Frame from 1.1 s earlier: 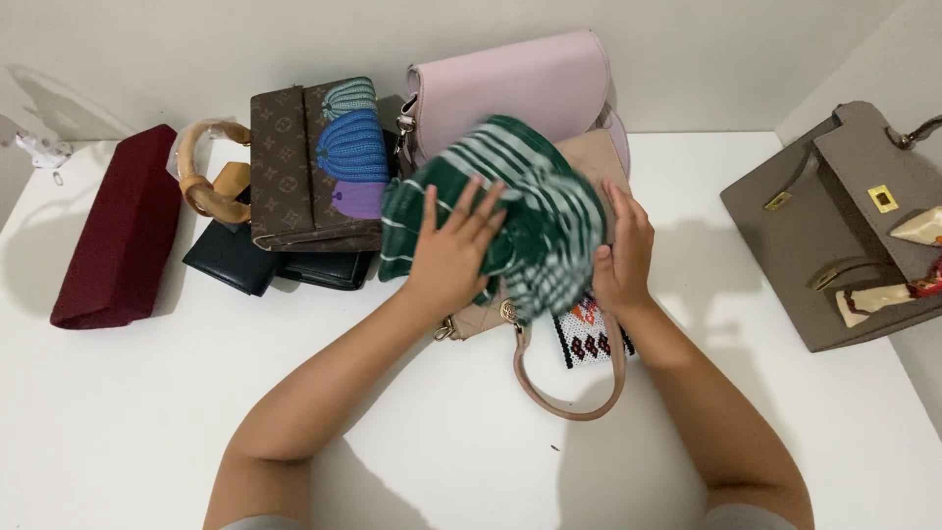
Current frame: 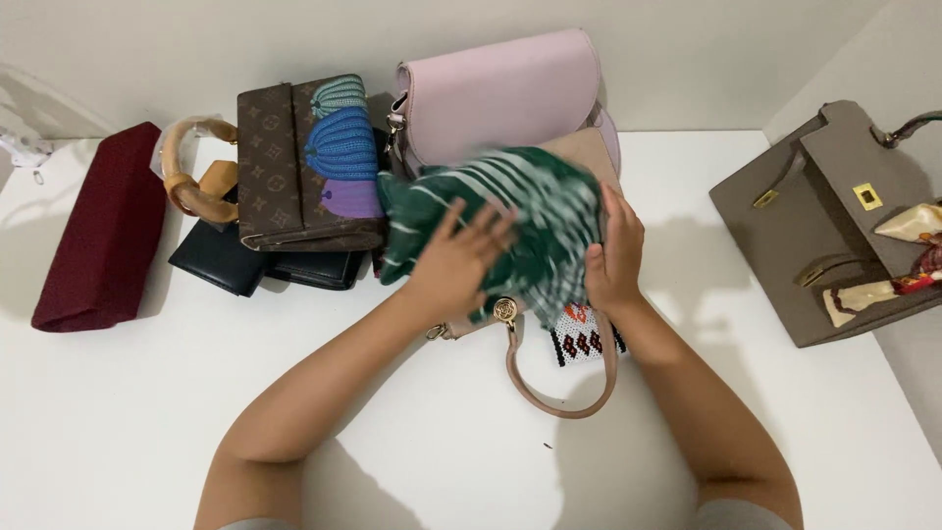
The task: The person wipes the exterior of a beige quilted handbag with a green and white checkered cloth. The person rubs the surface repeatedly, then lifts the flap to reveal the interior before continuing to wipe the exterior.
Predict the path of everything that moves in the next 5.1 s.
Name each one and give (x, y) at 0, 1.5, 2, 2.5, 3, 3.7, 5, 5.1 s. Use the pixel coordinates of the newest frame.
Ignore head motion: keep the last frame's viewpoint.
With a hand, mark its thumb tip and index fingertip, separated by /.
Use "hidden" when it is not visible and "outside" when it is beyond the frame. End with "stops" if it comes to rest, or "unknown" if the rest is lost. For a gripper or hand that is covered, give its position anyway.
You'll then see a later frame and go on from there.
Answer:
green and white checkered cloth: (497, 228) (501, 219) (559, 204) (556, 211) (555, 210) (543, 211) (557, 210) (547, 211)
beige quilted handbag: (537, 233) (553, 219) (516, 239) stops
left hand: (482, 298)/(512, 238) (533, 323)/(528, 266) (534, 315)/(540, 269) (532, 294)/(534, 243) stops
right hand: (594, 248)/(607, 185) (501, 330)/(506, 247) (540, 277)/(541, 238) (539, 275)/(545, 249) (547, 279)/(545, 243) (534, 278)/(542, 253) (550, 265)/(552, 236) (534, 292)/(528, 261)

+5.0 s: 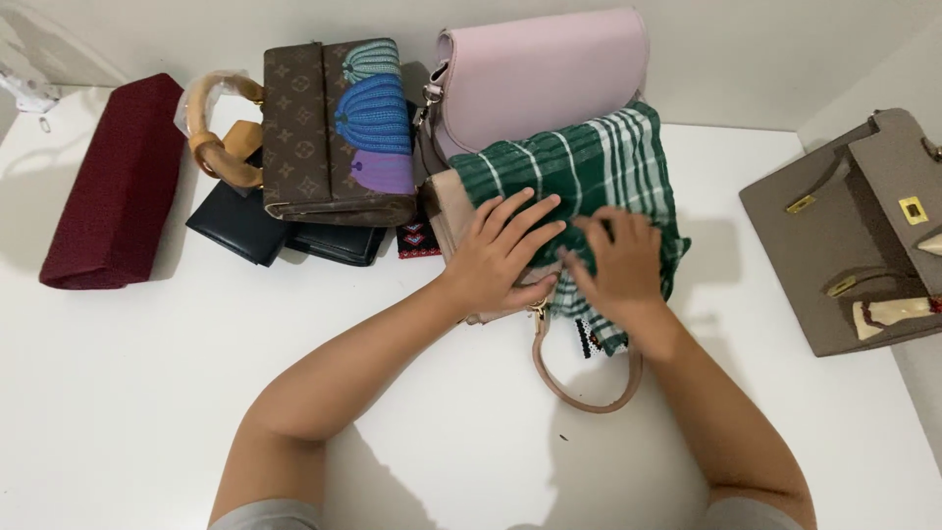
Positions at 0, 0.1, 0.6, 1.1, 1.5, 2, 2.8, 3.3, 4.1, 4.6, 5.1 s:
green and white checkered cloth: (586, 196) (575, 196) (574, 196) (572, 195) (592, 194) (600, 194) (590, 204) (553, 224) (544, 215) (556, 207) (574, 297)
beige quilted handbag: (537, 225) (540, 226) (543, 225) (545, 226) (542, 225) (545, 225) (549, 227) (572, 214) (566, 214) (620, 193) (637, 198)
left hand: (557, 274)/(566, 225) (557, 274)/(566, 225) (559, 274)/(567, 225) (558, 279)/(568, 225) (562, 274)/(566, 223) (562, 276)/(566, 224) (568, 333)/(558, 199) (542, 251)/(534, 203) (501, 208)/(489, 170) (482, 178)/(486, 174) (550, 251)/(512, 148)
right hand: (573, 253)/(579, 222) (554, 279)/(551, 247) (552, 279)/(549, 249) (547, 283)/(530, 253) (591, 250)/(582, 217) (590, 247)/(579, 212) (552, 279)/(557, 240) (639, 236)/(657, 198) (631, 243)/(633, 214) (691, 232)/(702, 205) (693, 269)/(728, 241)

